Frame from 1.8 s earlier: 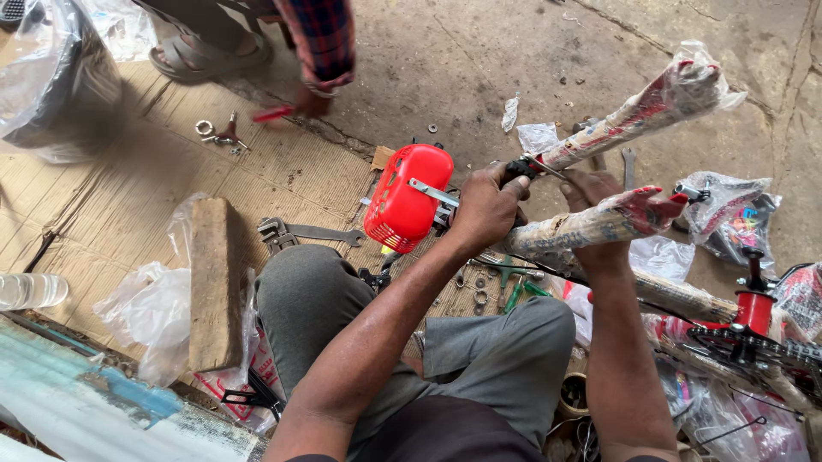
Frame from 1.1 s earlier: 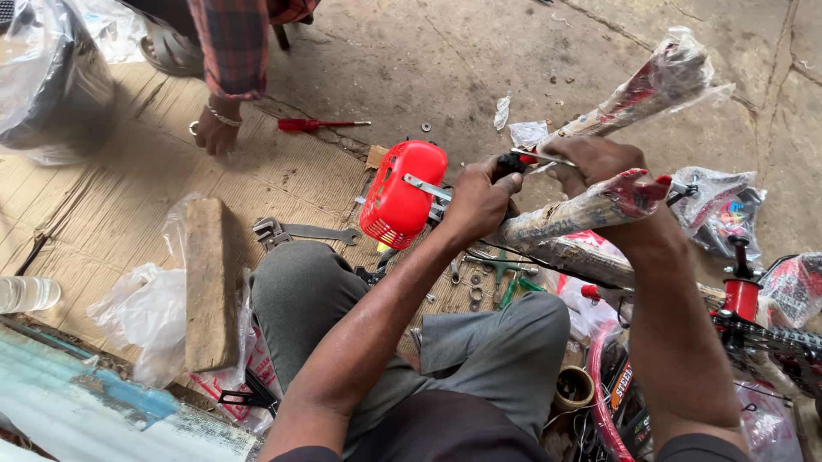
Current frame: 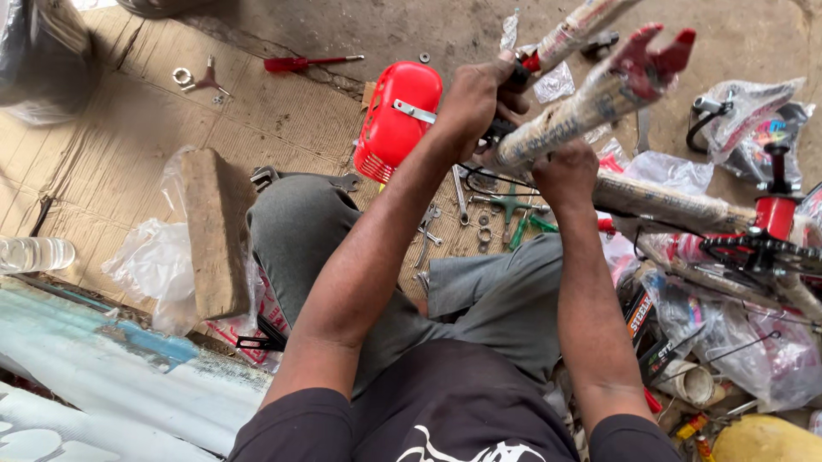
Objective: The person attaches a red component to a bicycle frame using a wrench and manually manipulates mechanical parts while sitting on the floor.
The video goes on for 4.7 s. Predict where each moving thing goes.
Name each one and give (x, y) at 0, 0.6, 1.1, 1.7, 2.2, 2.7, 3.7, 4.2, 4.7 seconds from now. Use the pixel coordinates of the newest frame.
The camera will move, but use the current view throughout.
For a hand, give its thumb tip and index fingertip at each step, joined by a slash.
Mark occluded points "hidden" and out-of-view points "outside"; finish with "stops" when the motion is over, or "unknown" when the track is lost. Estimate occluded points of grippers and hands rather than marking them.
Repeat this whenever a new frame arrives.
wrapped bicycle frame with fork and red basket: (552, 167) (549, 147) (574, 145) (549, 151) (566, 137) (557, 168) (550, 164) (557, 168) (556, 168)
black brake caliper: (511, 83) (509, 62) (505, 85) (501, 80) (497, 76) (504, 88) (516, 77) (508, 87) (502, 91)
small silver wrench: hidden (467, 57) (483, 69) (494, 76) hidden hidden (490, 33) hidden hidden
left hand: (506, 53)/(522, 85) (529, 63)/(529, 74) (511, 108)/(508, 99) (503, 134)/(495, 132) (506, 96)/(502, 89) (517, 102)/(522, 101) (522, 80)/(531, 91) (520, 87)/(524, 105) (518, 87)/(525, 102)
right hand: (545, 151)/(549, 150) (440, 256)/(443, 247) (509, 146)/(512, 147) (458, 122)/(456, 121) (502, 189)/(508, 183) (674, 129)/(661, 109) (525, 40)/(526, 42) (457, 60)/(442, 33) (451, 75)/(437, 77)

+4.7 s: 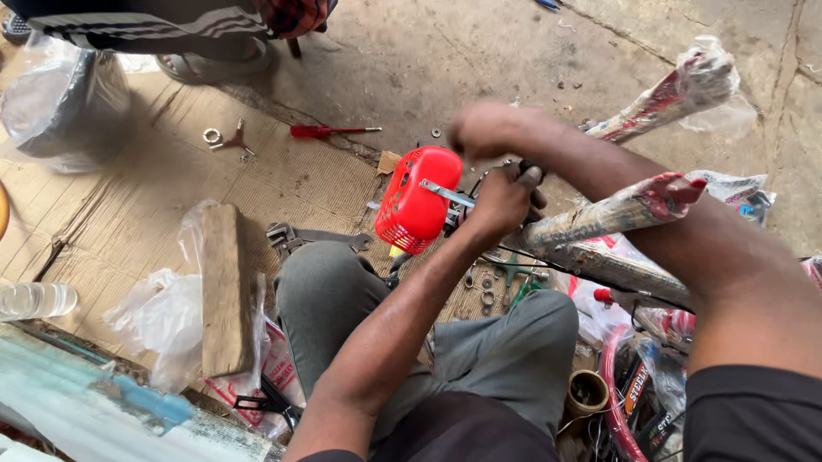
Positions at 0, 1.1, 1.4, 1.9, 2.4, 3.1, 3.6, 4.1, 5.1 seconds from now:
wrapped bicycle frame with fork and red basket: (572, 240) (605, 241) (610, 245) (559, 224) (566, 242) (565, 240) (591, 264) (572, 237) (585, 250)
black brake caliper: (524, 169) (546, 170) (543, 159) hidden hidden hidden (511, 176) (514, 164) (506, 166)
small silver wrench: hidden hidden (547, 144) (547, 144) (526, 190) (589, 190) (531, 236) (492, 268) (466, 307)
left hand: (539, 167)/(543, 180) (527, 156)/(512, 143) (548, 177)/(532, 145) (515, 192)/(501, 167) (515, 178)/(499, 151) (513, 170)/(510, 133) (497, 165)/(490, 152) (487, 171)/(483, 161) (493, 180)/(489, 177)
right hand: (476, 150)/(463, 150) (507, 319)/(503, 306) (606, 142)/(608, 137) (511, 170)/(509, 163) (511, 203)/(509, 198) (568, 197)/(563, 193) (517, 220)/(518, 203) (485, 261)/(486, 252) (515, 198)/(515, 193)

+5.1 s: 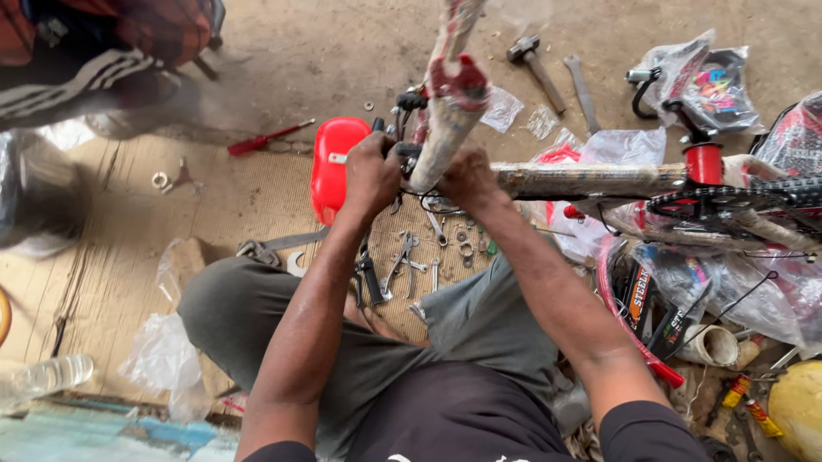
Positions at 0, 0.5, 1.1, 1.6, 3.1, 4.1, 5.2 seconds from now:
wrapped bicycle frame with fork and red basket: (514, 180) (512, 174) (513, 179) (510, 180) (500, 175) stops
black brake caliper: (405, 126) (400, 120) (406, 124) (401, 121) (388, 123) stops
left hand: (397, 144)/(395, 142) (398, 148)/(396, 149) (398, 149)/(395, 149) (400, 139)/(398, 153) (386, 150)/(380, 150) (381, 152)/(382, 148) (393, 131)/(377, 127)
right hand: (428, 154)/(428, 149) (442, 158)/(437, 157) (442, 148)/(426, 145) (440, 153)/(427, 153) (408, 170)/(399, 173) (408, 163)/(398, 172) (393, 171)/(390, 168)

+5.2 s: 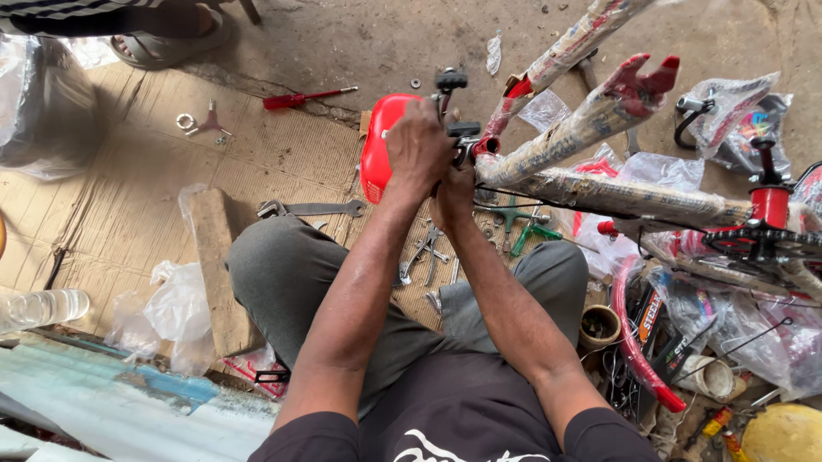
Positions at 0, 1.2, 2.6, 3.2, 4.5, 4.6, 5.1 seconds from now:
wrapped bicycle frame with fork and red basket: (552, 182) (548, 185) (580, 192) stops
black brake caliper: (452, 109) (461, 120) (444, 113) (458, 84) (451, 87) (454, 85) (463, 94)
left hand: (455, 115)/(438, 108) (473, 88)/(461, 102) (492, 103)/(476, 93) (495, 105)/(485, 97) (492, 96)/(480, 90) (493, 102)/(477, 93) (504, 105)/(487, 102)
right hand: (441, 156)/(439, 152) (437, 163)/(439, 172) (513, 178)/(519, 161) (493, 181)/(516, 167) (494, 174)/(512, 163) (492, 177)/(511, 165) (487, 181)/(505, 169)

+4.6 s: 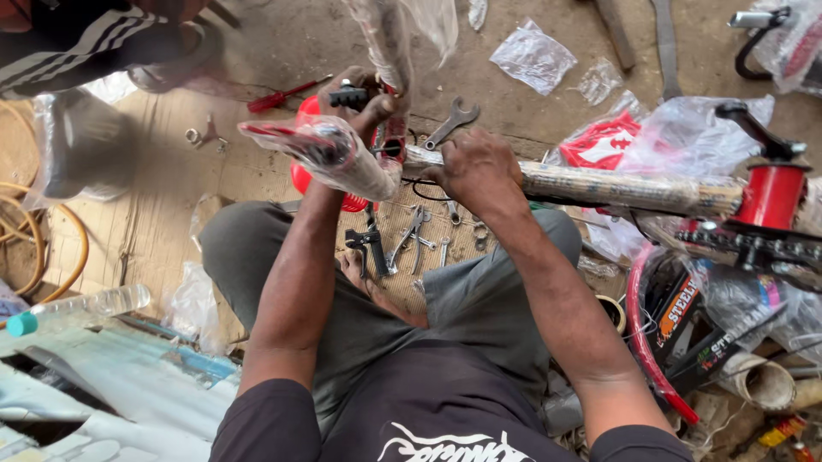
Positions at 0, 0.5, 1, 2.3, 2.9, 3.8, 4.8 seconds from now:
wrapped bicycle frame with fork and red basket: (527, 180) (529, 184) (534, 184) (501, 200) (458, 190) (462, 185) (489, 174)
black brake caliper: (349, 99) (363, 104) (369, 114) (333, 171) (350, 148) (364, 140) (426, 130)
left hand: (392, 108)/(385, 96) (410, 105)/(397, 104) (416, 113)/(405, 105) (329, 198)/(334, 173) (352, 175)/(350, 160) (349, 125)/(346, 112) (401, 166)/(402, 166)
right hand: (428, 179)/(451, 160) (427, 183)/(448, 165) (426, 179)/(447, 162) (418, 167)/(425, 168) (419, 167)/(420, 168) (430, 161)/(420, 162) (466, 168)/(459, 162)

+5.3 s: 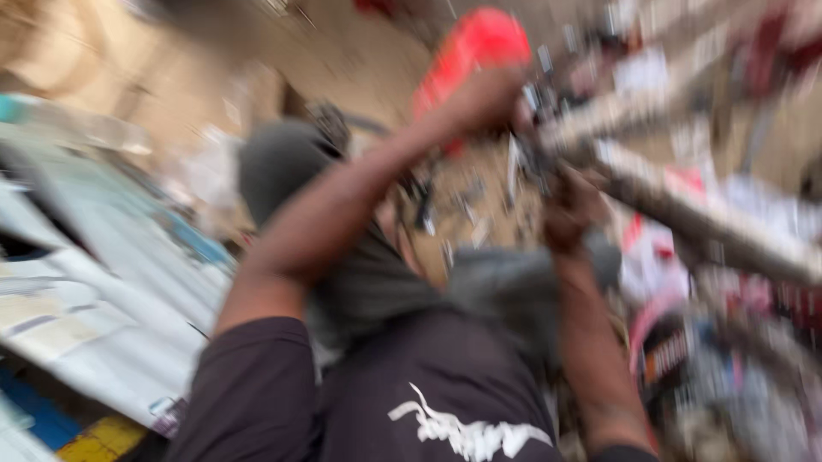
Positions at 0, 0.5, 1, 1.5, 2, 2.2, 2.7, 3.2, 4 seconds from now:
wrapped bicycle frame with fork and red basket: (604, 160) (619, 175) (639, 194) (659, 196) (676, 197) (662, 190) (654, 181) (664, 180) (655, 181)
black brake caliper: hidden hidden hidden hidden (609, 60) (620, 52) (619, 79) stops
metal pliers: (453, 212) (453, 212) (472, 217) (495, 223) (571, 193) (567, 186) (579, 195) (557, 187) (561, 199)
right hand: (557, 187)/(558, 178) (493, 223)/(495, 217) (470, 199)/(492, 190) (492, 236)/(485, 220) (541, 213)/(557, 189) (539, 198)/(554, 173) (555, 199)/(560, 177) (534, 190)/(551, 172) (544, 200)/(541, 192)

